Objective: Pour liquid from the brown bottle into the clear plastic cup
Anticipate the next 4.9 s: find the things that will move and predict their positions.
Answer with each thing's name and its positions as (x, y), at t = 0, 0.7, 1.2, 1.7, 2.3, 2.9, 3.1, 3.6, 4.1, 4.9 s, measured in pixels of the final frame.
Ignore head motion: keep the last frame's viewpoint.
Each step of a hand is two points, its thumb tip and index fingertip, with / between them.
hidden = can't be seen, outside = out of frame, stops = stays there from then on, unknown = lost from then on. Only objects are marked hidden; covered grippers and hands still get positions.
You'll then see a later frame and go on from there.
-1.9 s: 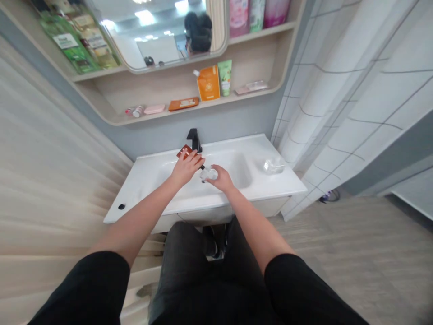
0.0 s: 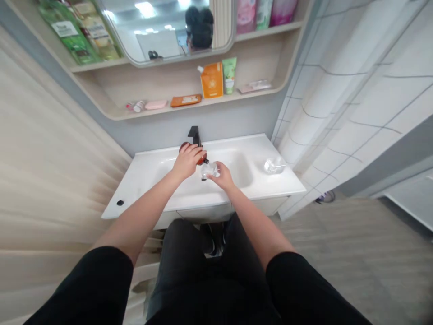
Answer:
brown bottle with white label: (194, 153) (129, 170) stops
clear plastic container: (210, 170) (210, 172) (209, 171) (206, 175) (206, 201) (203, 220) (201, 225) (199, 227) (197, 230) (196, 233)
white pump top with tube: (138, 190) hidden hidden (156, 190) (182, 191) (185, 221) (183, 222) (187, 226) (187, 225) (187, 229)
left hand: (198, 162)/(206, 153) (135, 169)/(124, 168) (136, 188)/(129, 187) (159, 191)/(158, 187) (190, 191)/(191, 189) (188, 223)/(203, 214) (195, 225)/(199, 206) (189, 233)/(190, 201) (187, 232)/(185, 197) (198, 236)/(191, 201)
right hand: (206, 175)/(212, 165) (206, 178)/(213, 167) (206, 178)/(213, 167) (204, 181)/(210, 169) (203, 212)/(208, 193) (194, 233)/(199, 209) (193, 239)/(198, 214) (194, 243)/(200, 216) (195, 248)/(200, 218) (193, 250)/(199, 218)

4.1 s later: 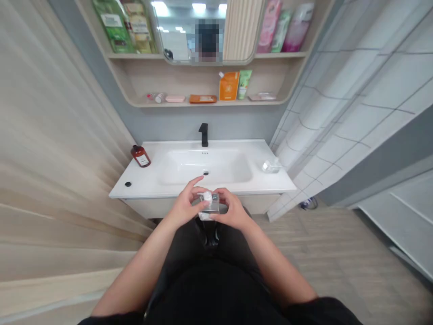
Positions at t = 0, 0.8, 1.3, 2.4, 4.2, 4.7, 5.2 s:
brown bottle with white label: (141, 156) (141, 156) (141, 156) (141, 156) hidden (146, 154) (205, 194)
clear plastic container: (210, 205) (210, 207) (212, 203) (279, 173) stops
small black bottle cap: (128, 184) (128, 184) (128, 184) (128, 184) hidden (138, 146) (195, 184)
white pump top with tube: (207, 196) (206, 199) (209, 196) (284, 168) stops
left hand: (206, 203)/(202, 177) (213, 207)/(208, 181) (214, 201)/(211, 184) (177, 183)/(178, 180) unknown
right hand: (209, 217)/(213, 195) (208, 218)/(213, 195) (211, 215)/(215, 193) (270, 173)/(288, 171) (221, 174)/(220, 175) (222, 174)/(221, 176) (204, 209)/(205, 182)

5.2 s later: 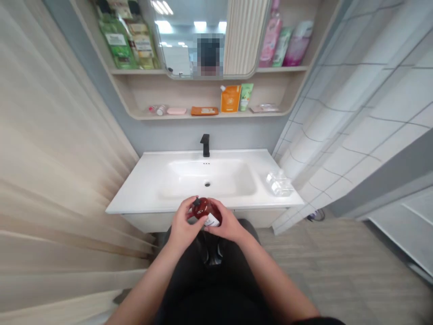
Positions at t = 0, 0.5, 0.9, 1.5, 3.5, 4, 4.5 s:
brown bottle with white label: (208, 212) (216, 225) (217, 223) (217, 226) (260, 157) stops
small black bottle cap: (197, 202) (200, 221) (200, 214) (202, 217) (264, 149) stops
left hand: (203, 215)/(196, 200) (201, 211)/(197, 216) (198, 217)/(203, 205) (203, 212)/(205, 214) (174, 191)/(171, 192) stops
right hand: (206, 230)/(208, 199) (219, 236)/(212, 209) (219, 234)/(215, 205) (217, 242)/(215, 207) (250, 163)/(256, 160) (241, 183)/(241, 184) (274, 190)/(292, 186)

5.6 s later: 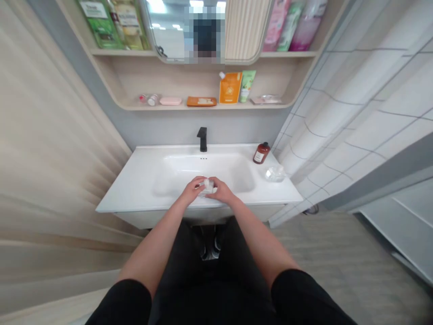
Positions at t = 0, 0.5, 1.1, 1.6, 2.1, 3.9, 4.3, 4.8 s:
white pump top with tube: (206, 183) (205, 182) (203, 181) (203, 181) (204, 180) hidden (122, 183) (125, 185)

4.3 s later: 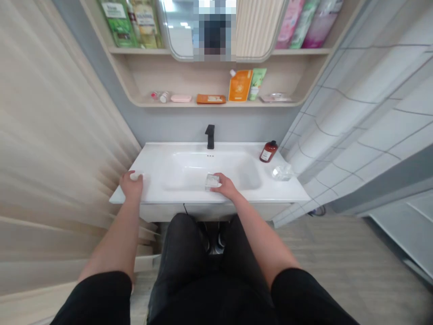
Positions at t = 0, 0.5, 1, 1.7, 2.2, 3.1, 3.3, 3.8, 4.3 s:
brown bottle with white label: (269, 152) (269, 152) (269, 152) (269, 152) (267, 150) (215, 179) stops
clear plastic container: (213, 181) (209, 185) (184, 183) (146, 179) stops
small black bottle cap: (274, 143) (274, 143) (274, 143) (274, 143) (273, 142) (209, 177) stops
left hand: (142, 176)/(137, 173) (212, 194)/(211, 176) unknown
right hand: (210, 190)/(212, 177) (207, 196)/(207, 178) (212, 181)/(211, 177) (241, 170)/(246, 164) (262, 142)/(277, 139) (214, 185)/(212, 173) stops

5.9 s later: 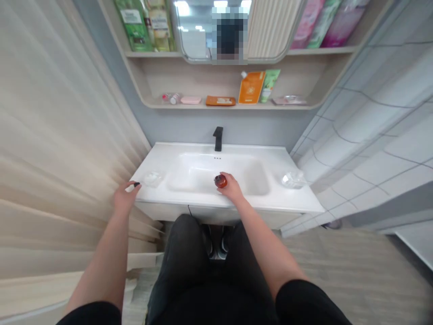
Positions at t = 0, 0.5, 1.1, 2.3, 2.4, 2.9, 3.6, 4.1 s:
clear plastic container: (153, 179) (153, 179) (163, 172) (212, 177) stops
small black bottle cap: (166, 180) (136, 184) stops

